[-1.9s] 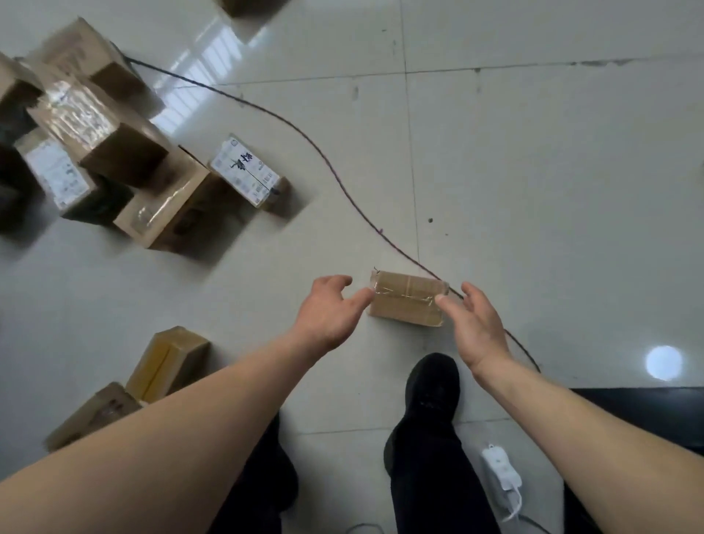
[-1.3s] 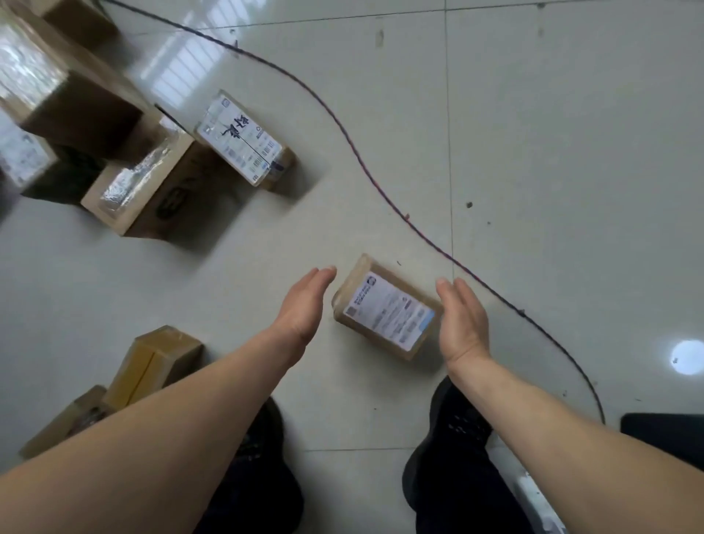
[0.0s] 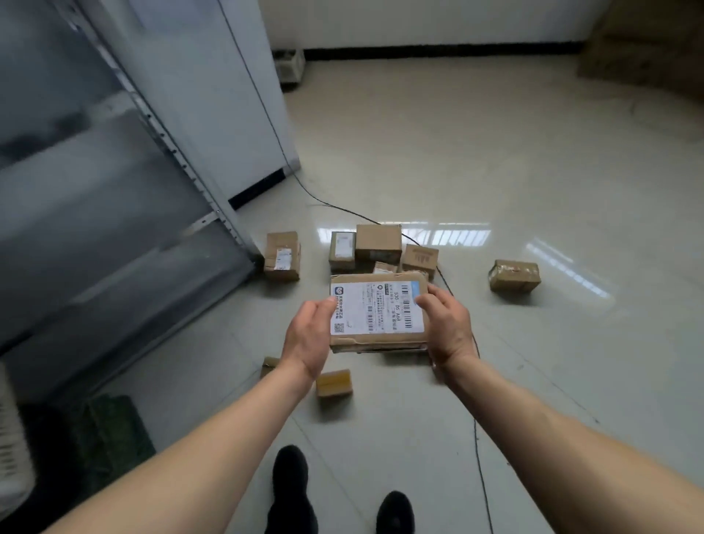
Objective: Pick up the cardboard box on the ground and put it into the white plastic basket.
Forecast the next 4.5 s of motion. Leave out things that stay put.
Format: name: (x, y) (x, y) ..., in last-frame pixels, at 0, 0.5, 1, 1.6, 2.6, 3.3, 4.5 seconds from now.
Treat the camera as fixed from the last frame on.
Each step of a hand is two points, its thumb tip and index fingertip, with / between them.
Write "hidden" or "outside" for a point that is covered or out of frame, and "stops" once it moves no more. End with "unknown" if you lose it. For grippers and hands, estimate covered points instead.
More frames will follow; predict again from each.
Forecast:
flat cardboard box with blue-cornered label: (378, 312) (233, 294) (60, 307) outside outside outside outside
left hand: (329, 294)/(339, 309) (1, 325)/(86, 330) outside outside outside outside outside
right hand: (416, 297)/(404, 292) (166, 291)/(178, 288) outside outside outside outside outside

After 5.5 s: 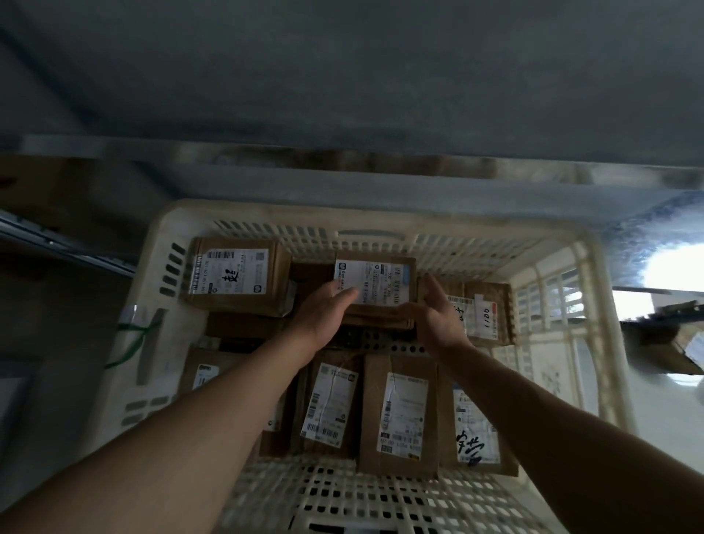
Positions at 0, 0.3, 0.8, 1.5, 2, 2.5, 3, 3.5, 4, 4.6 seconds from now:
left hand: (364, 281)/(357, 280) (355, 293)/(350, 283) (424, 313)/(421, 308) outside outside unknown
right hand: (395, 307)/(399, 287) (416, 305)/(446, 264) (527, 348)/(537, 278) outside outside unknown

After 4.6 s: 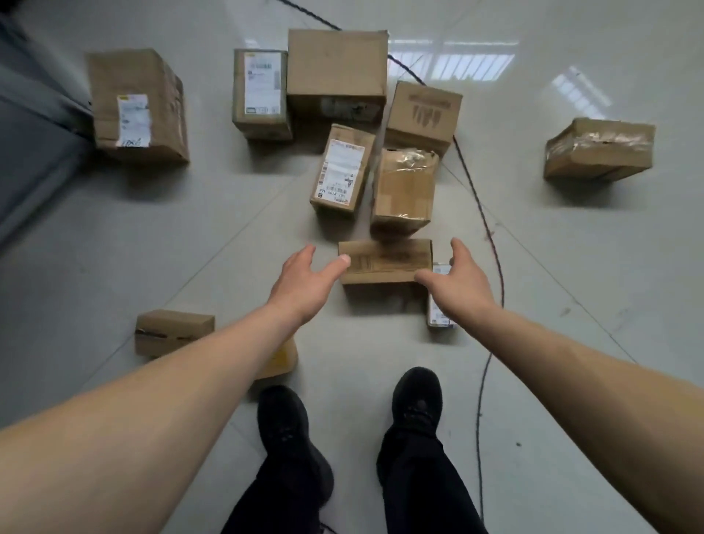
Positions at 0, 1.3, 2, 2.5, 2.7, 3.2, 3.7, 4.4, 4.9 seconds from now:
long narrow cardboard box marked 7786: (385, 262) (360, 299) (271, 289) hidden hidden hidden hidden hidden hidden
left hand: (345, 251)/(313, 240) (290, 261)/(294, 273) (211, 318)/(194, 281) unknown
right hand: (417, 269)/(454, 236) (402, 272)/(390, 289) (300, 232)/(314, 242) unknown

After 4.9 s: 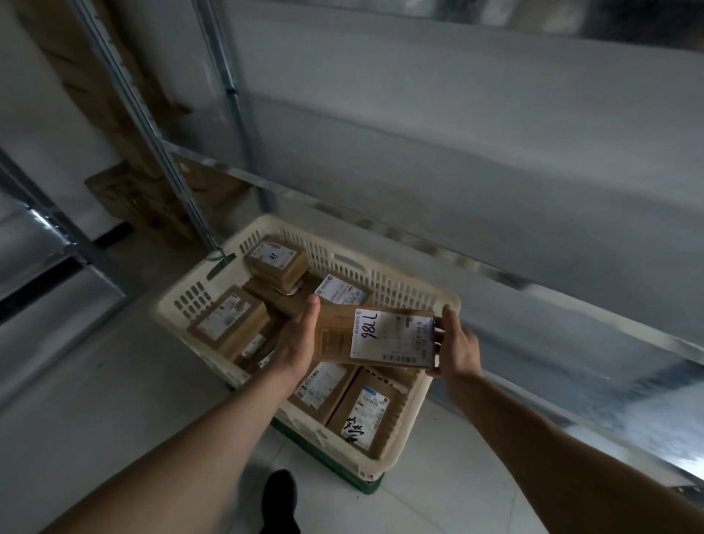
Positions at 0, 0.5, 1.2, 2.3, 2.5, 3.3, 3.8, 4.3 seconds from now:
long narrow cardboard box marked 7786: (375, 337) (359, 345) (380, 408) (378, 413) (374, 418) (374, 418) hidden hidden
left hand: (314, 293)/(331, 299) (331, 297)/(333, 321) (357, 404)/(361, 403) (370, 378)/(372, 367) (382, 342)/(381, 346) (484, 353)/(493, 383) outside outside
right hand: (445, 302)/(418, 326) (386, 291)/(382, 306) (376, 375)/(380, 356) (383, 358)/(386, 354) (380, 330)/(391, 333) outside/(626, 526) outside unknown

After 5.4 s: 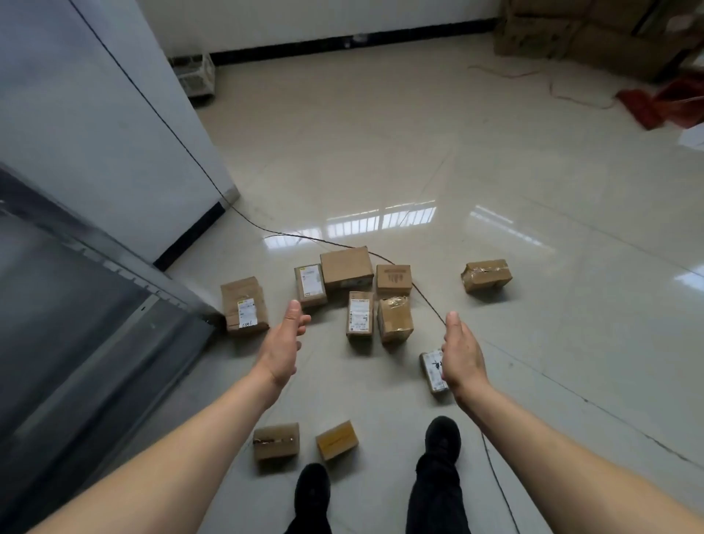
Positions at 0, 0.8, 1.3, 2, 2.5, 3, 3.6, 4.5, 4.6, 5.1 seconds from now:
taped cardboard box with blue handwriting on label: (395, 318) (395, 318) (394, 368) (392, 376) (393, 370) (388, 371) (308, 364) outside outside outside
left hand: (295, 299)/(312, 315) (375, 298)/(376, 308) (369, 342)/(370, 355) (364, 348)/(373, 359) (347, 360)/(346, 366) (357, 354)/(366, 361) (250, 365)/(277, 369) outside outside unknown
right hand: (450, 306)/(444, 310) (418, 300)/(415, 303) (418, 346)/(413, 351) (416, 353)/(405, 364) (418, 361)/(409, 370) (404, 345)/(396, 359) (330, 318)/(330, 335) outside outside outside

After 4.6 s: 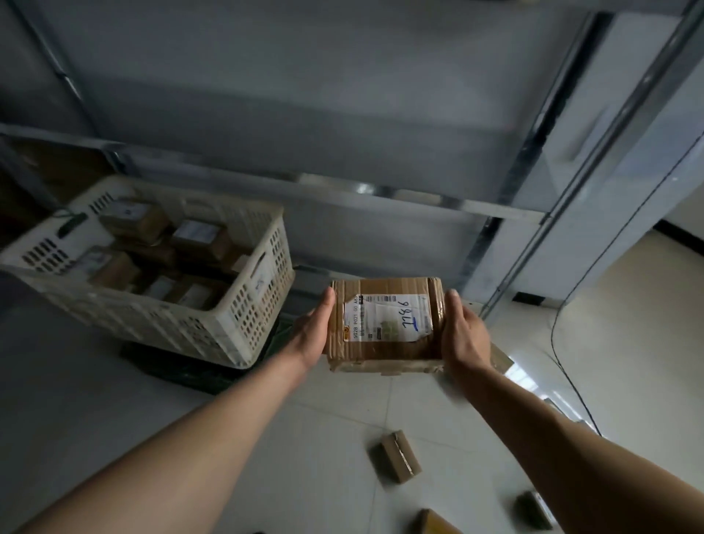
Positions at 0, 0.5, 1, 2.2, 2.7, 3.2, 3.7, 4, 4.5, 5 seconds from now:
taped cardboard box with blue handwriting on label: (386, 323) (254, 264) (202, 214) (242, 234) (241, 241) stops
left hand: (332, 288)/(359, 305) (181, 223)/(218, 242) (140, 179)/(168, 195) (206, 189)/(224, 215) (210, 205)/(222, 221) (203, 191)/(215, 209) (205, 173)/(219, 180) (229, 174)/(243, 171) (280, 241)/(318, 242) (418, 359)/(432, 330)
right hand: (452, 287)/(428, 312) (301, 227)/(293, 253) (240, 179)/(234, 199) (230, 222)/(251, 228) (224, 241)/(233, 244) (216, 194)/(237, 210) (234, 207)/(272, 177) (275, 207)/(319, 190) (335, 300)/(397, 294) (463, 438)/(546, 460)

